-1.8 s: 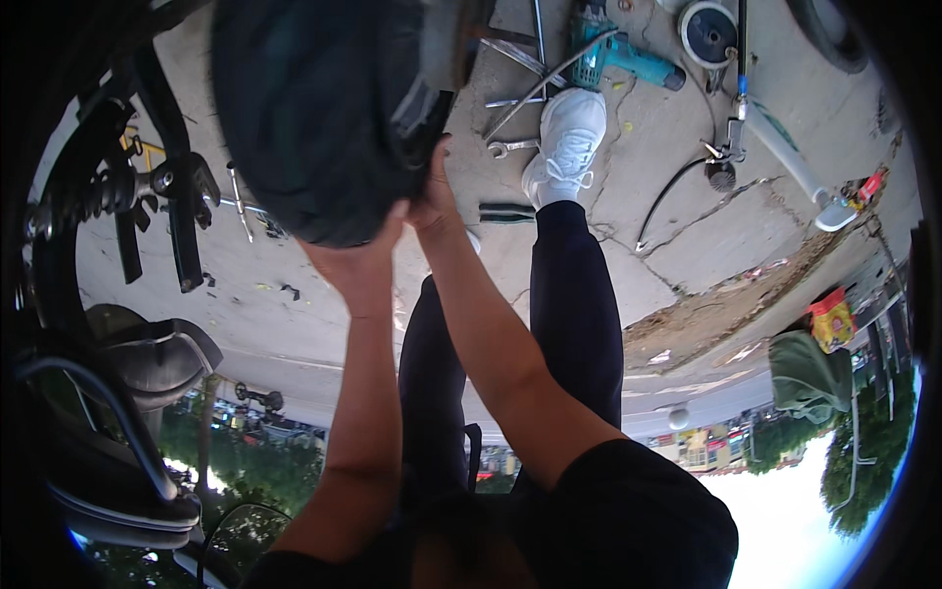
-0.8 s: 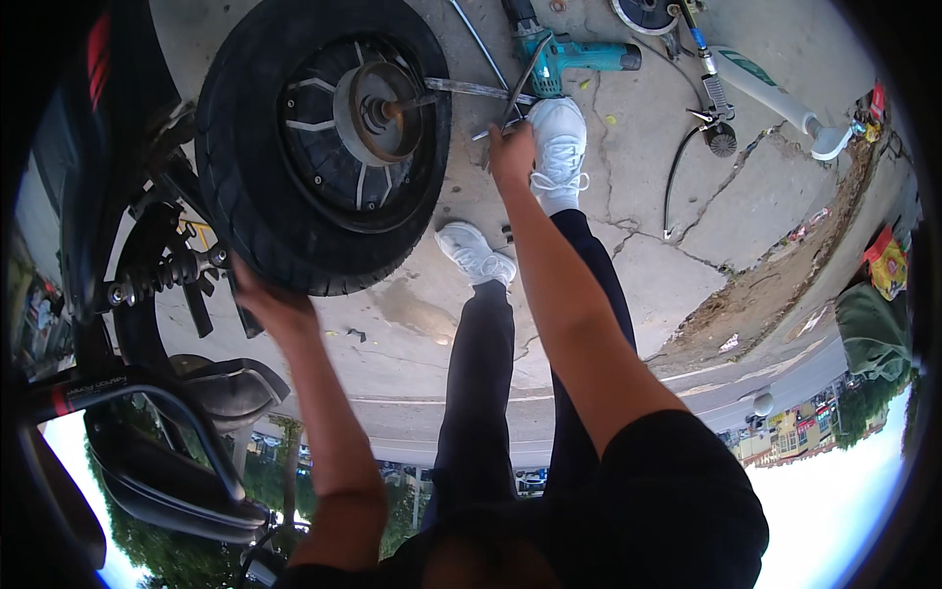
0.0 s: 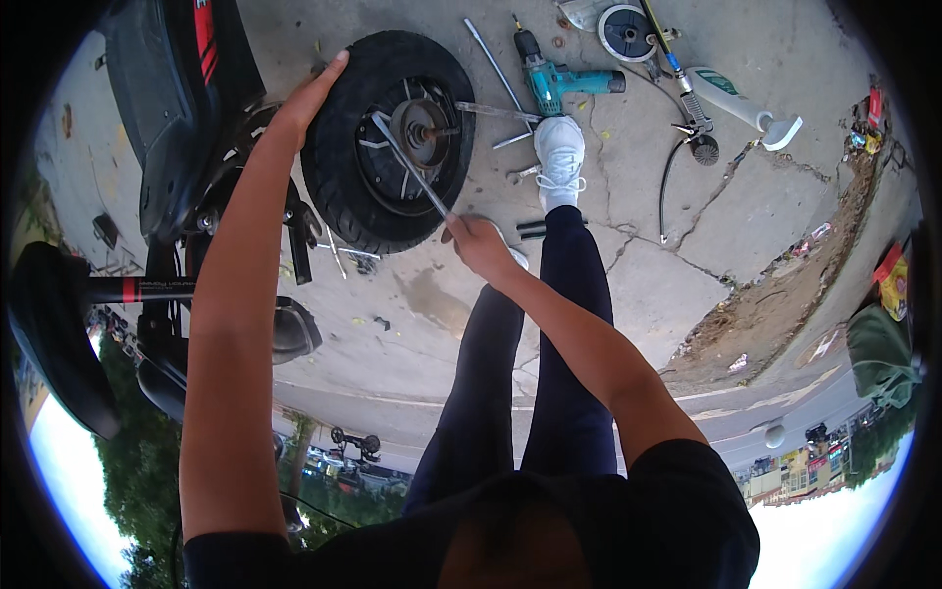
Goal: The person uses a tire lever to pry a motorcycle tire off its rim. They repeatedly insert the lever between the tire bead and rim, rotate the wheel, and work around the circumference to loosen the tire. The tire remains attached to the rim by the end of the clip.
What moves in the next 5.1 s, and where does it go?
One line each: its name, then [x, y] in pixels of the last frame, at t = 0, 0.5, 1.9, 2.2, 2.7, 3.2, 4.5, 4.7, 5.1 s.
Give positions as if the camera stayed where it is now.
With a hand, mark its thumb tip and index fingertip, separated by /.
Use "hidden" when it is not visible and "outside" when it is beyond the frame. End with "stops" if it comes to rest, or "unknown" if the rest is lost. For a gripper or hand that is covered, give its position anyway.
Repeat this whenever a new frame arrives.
motorcycle wheel with black tire: [390, 140] [390, 146] [394, 161] [396, 160] [402, 158] [404, 160] [389, 174] stops
metal tire lever: [418, 174] [414, 167] [460, 206] [466, 214] [449, 228] [406, 193] [475, 195] [427, 305] [422, 301]
left hand: [345, 55]/[342, 76] [341, 77]/[338, 90] [361, 147]/[345, 145] [374, 150]/[356, 159] [390, 161]/[370, 173] [387, 150]/[371, 170] [369, 197]/[317, 147] [367, 202]/[313, 153] [371, 222]/[321, 181]
right hand: [447, 218]/[448, 242] [442, 191]/[455, 223] [504, 223]/[524, 236] [513, 241]/[537, 256] [523, 247]/[552, 254] [531, 193]/[487, 174] [517, 218]/[514, 214] [480, 334]/[473, 312] [477, 336]/[471, 309]

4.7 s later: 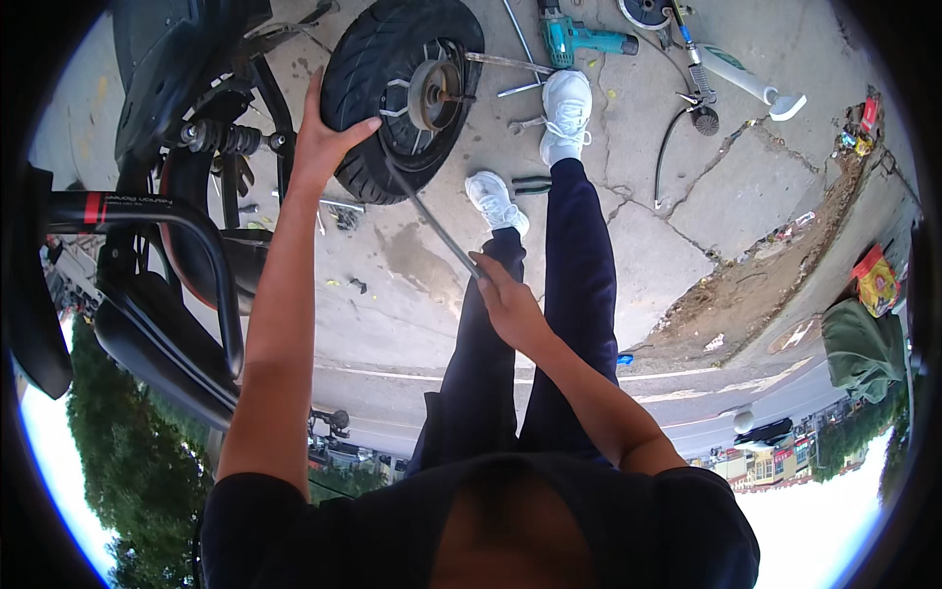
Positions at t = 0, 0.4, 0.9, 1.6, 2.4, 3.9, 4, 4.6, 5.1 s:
metal tire lever: [439, 231] [441, 223] [422, 212] [419, 129] [414, 103] [490, 147] [492, 148] [502, 141] [507, 100]
left hand: [376, 123]/[320, 72] [376, 148]/[323, 105] [362, 125]/[331, 108] [334, 11]/[335, 30] [344, 14]/[337, 48] [380, 87]/[369, 102] [382, 84]/[372, 100] [384, 82]/[375, 100] [390, 88]/[376, 104]
right hand: [485, 275]/[477, 252] [486, 274]/[479, 245] [452, 252]/[447, 226] [434, 175]/[424, 196] [431, 135]/[430, 157] [518, 166]/[536, 187] [522, 167]/[541, 191] [530, 163]/[558, 192] [543, 105]/[579, 120]

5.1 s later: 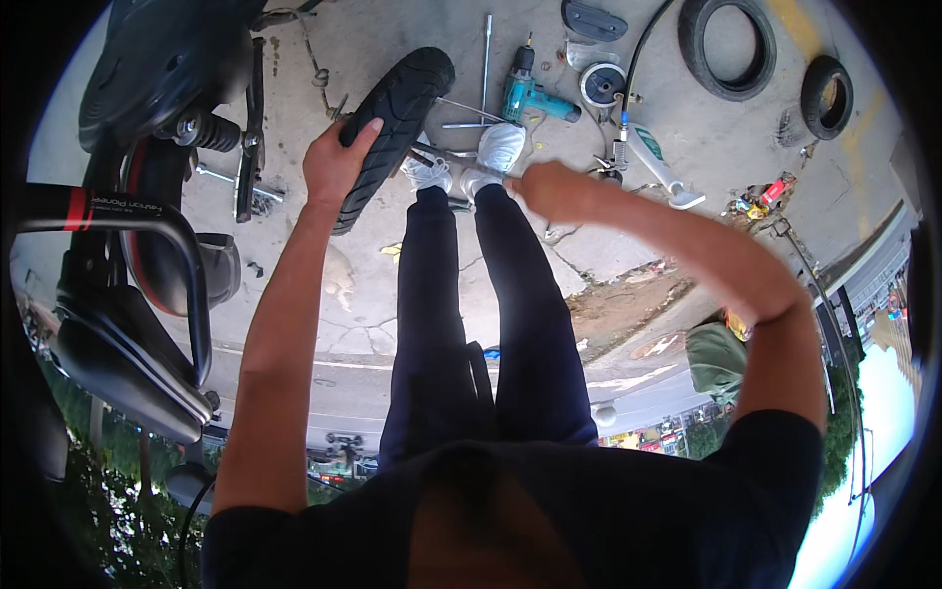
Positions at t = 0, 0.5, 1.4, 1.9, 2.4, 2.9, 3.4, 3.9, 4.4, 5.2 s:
motorcycle wheel with black tire: [390, 128] [394, 120] [396, 128] [375, 130] [374, 131] [386, 135] [368, 136] [366, 125] stops
metal tire lever: [474, 166] [472, 143] [429, 191] [419, 210] [494, 150] [466, 123] [426, 203] [387, 229] [381, 202] [422, 222]
left hand: [377, 123]/[349, 125] [390, 172]/[348, 114] [382, 142]/[344, 80] [373, 97]/[338, 40] [370, 105]/[335, 48] [393, 113]/[353, 50] [336, 173]/[286, 112] [337, 170]/[285, 139] [336, 149]/[287, 124] [358, 180]/[321, 172]
right hand: [504, 183]/[523, 194] [511, 151]/[542, 151] [446, 233]/[446, 233] [449, 253]/[448, 237] [494, 174]/[494, 162] [472, 149]/[473, 147] [452, 257]/[448, 246] [424, 288]/[417, 253] [421, 275]/[409, 235] [454, 275]/[452, 247]

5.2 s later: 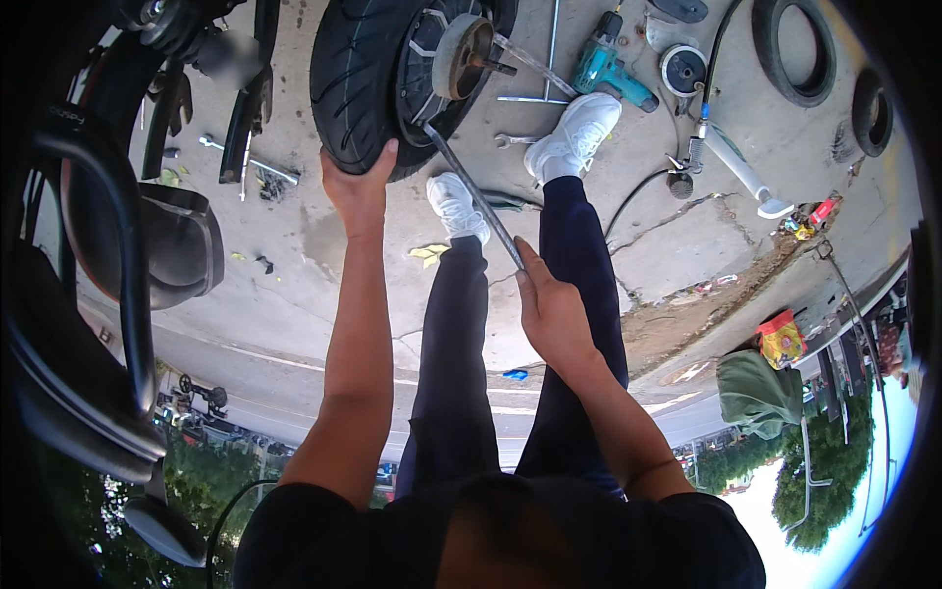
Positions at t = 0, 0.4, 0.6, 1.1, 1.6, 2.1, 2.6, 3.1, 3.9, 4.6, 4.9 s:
motorcycle wheel with black tire: [412, 71] [406, 73] [405, 71] [418, 61] [477, 20] [499, 7] [527, 21] [526, 30] [535, 32] [533, 12] [521, 12]
metal tire lever: [481, 203] [468, 185] [469, 183] [520, 202] [492, 92] [460, 109] [469, 154] [442, 180] [477, 196] [437, 168] [438, 118]
left hand: [395, 140]/[346, 129] [386, 137]/[343, 131] [387, 124]/[344, 124] [416, 117]/[358, 115] [461, 137]/[415, 86] [474, 104]/[470, 92] [460, 177]/[458, 151] [441, 183]/[455, 167] [482, 200]/[490, 182] [427, 185]/[441, 156] [447, 111]/[463, 81]
right hand: [520, 280]/[520, 242] [515, 248]/[513, 209] [509, 254]/[509, 214] [524, 274]/[522, 273] [526, 197]/[535, 178] [537, 108]/[590, 69] [543, 18]/outside [534, 33]/outside [543, 38]/outside [536, 53]/outside [511, 88]/[624, 14]

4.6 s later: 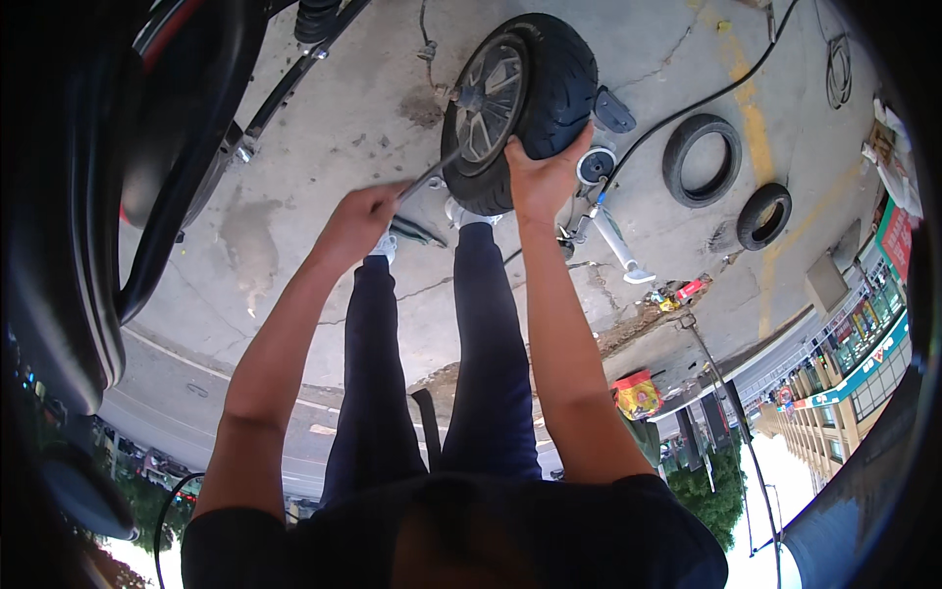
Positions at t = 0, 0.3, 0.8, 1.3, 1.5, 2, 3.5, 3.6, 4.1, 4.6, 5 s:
motorcycle wheel with black tire: [518, 112] [511, 109] [502, 107] [507, 106] [510, 110] [505, 112] [524, 135] stops
metal tire lever: [409, 193] [432, 161] [399, 187] [383, 164] [400, 148] [392, 110] [483, 130] [474, 130] [405, 212] [441, 182] [469, 161]
left hand: [400, 203]/[413, 185] [445, 160]/[455, 141] [432, 153]/[439, 162] [447, 140]/[451, 144] [453, 133]/[462, 137] [432, 90]/[435, 100] [476, 128]/[490, 128] [471, 132]/[488, 127] [477, 177]/[487, 168] [471, 162]/[482, 161] [464, 164]/[478, 155]
right hand: [508, 140]/[591, 126] [482, 156]/[573, 132] [450, 170]/[533, 144] [455, 173]/[538, 144] [458, 173]/[541, 147] [447, 183]/[522, 151] [493, 193]/[570, 185] [489, 191]/[569, 184] [489, 187]/[570, 177] [490, 192]/[569, 182] [503, 179]/[580, 171]

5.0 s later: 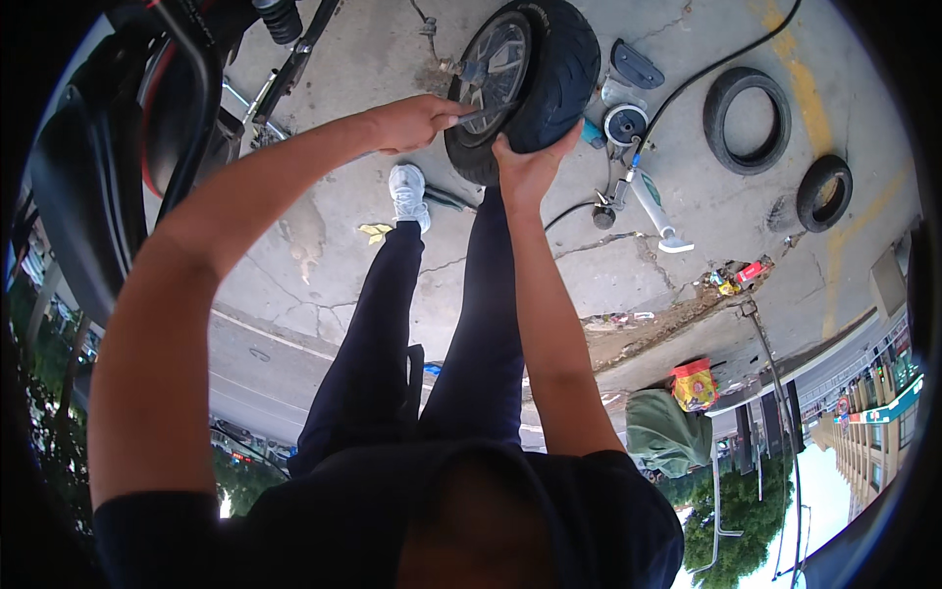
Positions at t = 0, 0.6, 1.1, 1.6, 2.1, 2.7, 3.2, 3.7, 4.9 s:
metal tire lever: [461, 119] [427, 192] [433, 177] [439, 161] [445, 145] [423, 187] [437, 188] [457, 192] [440, 172]
left hand: [453, 123]/[472, 114] [449, 166]/[464, 146] [497, 166]/[502, 156] [471, 166]/[479, 160] [438, 147]/[460, 140] [420, 190]/[434, 173] [431, 199]/[442, 177] [453, 209]/[460, 182] [448, 174]/[463, 156]
right hand: [499, 135]/[584, 122] [506, 131]/[587, 115] [525, 122]/[591, 110] [519, 129]/[587, 115] [507, 132]/[589, 122] [523, 121]/[605, 112] [501, 128]/[584, 119] [510, 126]/[589, 109] [546, 122]/[619, 125]

